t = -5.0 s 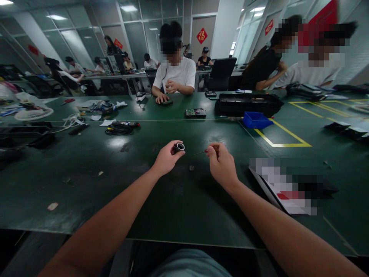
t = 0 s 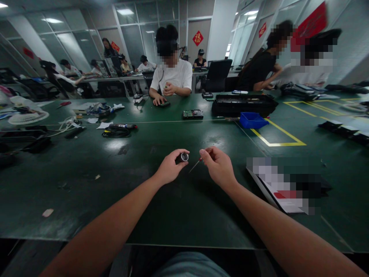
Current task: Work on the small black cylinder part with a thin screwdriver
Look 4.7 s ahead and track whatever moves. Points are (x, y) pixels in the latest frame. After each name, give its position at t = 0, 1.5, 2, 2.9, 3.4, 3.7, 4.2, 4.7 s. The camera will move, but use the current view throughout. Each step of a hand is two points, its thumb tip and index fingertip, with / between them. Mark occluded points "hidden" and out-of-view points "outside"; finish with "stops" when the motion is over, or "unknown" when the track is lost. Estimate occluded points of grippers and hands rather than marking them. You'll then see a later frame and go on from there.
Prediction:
thin red-handled screwdriver: (199, 162) (198, 156) (198, 157) (198, 157) (197, 157) (198, 153) stops
right hand: (201, 150)/(201, 157) (200, 155)/(197, 155) (204, 153)/(198, 153) (203, 154)/(200, 153) (204, 150)/(200, 154) (205, 150)/(203, 149) (212, 144)/(209, 149) (207, 146)/(203, 149)

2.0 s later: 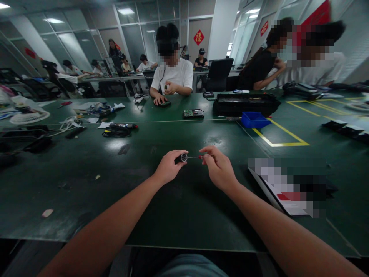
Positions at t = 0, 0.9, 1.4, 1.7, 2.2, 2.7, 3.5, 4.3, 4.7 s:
right hand: (205, 154)/(199, 153) (204, 154)/(201, 153) (205, 150)/(201, 154) (206, 150)/(204, 150) (213, 144)/(211, 149) (208, 146)/(204, 149) (203, 151)/(200, 155) (208, 145)/(204, 148) (211, 144)/(208, 149)

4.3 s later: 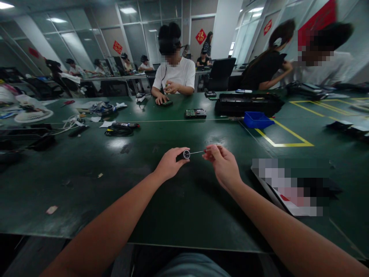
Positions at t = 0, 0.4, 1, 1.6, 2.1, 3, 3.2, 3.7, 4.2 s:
small round metal insert: (187, 155) (187, 155) (187, 156) (186, 156) (186, 157) (185, 156) (187, 157) (193, 159) (193, 159)
right hand: (211, 145)/(207, 148) (214, 143)/(210, 148) (207, 147)/(206, 154) (207, 149)/(201, 155) (206, 151)/(204, 150) (210, 147)/(207, 150) (207, 149)/(205, 152) (209, 149)/(207, 152) (213, 147)/(210, 149)

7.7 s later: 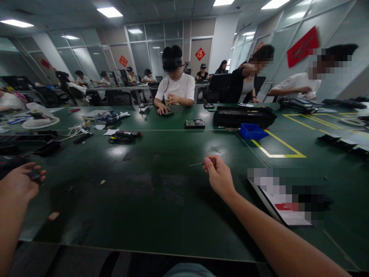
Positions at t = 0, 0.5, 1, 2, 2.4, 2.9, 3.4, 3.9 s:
small black cylinder with silver rim: (35, 176) (37, 176) (63, 163) (183, 162) stops
left hand: (37, 173)/(34, 167) (41, 174)/(36, 167) (71, 159)/(70, 152) (185, 167)/(189, 154) (185, 170)/(191, 163) stops
right hand: (206, 158)/(204, 161) (206, 159)/(203, 162) (206, 159)/(203, 162) (205, 159)/(204, 161) (203, 160)/(204, 167) (209, 157)/(206, 157) (210, 156)/(207, 157) (202, 160)/(211, 173)

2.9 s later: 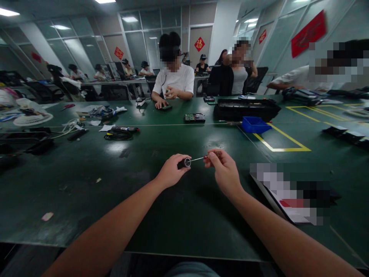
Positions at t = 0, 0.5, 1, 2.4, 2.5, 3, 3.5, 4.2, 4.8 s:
right hand: (210, 152)/(207, 152) (211, 152)/(208, 152) (203, 155)/(212, 169) (203, 155)/(212, 172) (203, 155)/(212, 172) (202, 158)/(203, 159) (207, 156)/(202, 153) (215, 148)/(211, 153) (211, 152)/(207, 154)

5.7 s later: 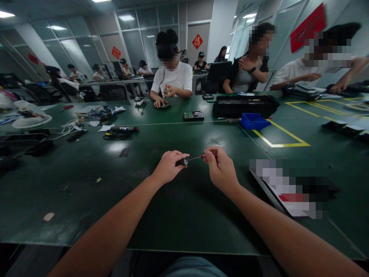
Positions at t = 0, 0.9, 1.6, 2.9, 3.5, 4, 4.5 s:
small black cylinder with silver rim: (182, 162) (175, 153) (184, 167) hidden hidden hidden hidden
left hand: (185, 165)/(190, 156) (181, 154)/(180, 147) (188, 169)/(188, 167) unknown

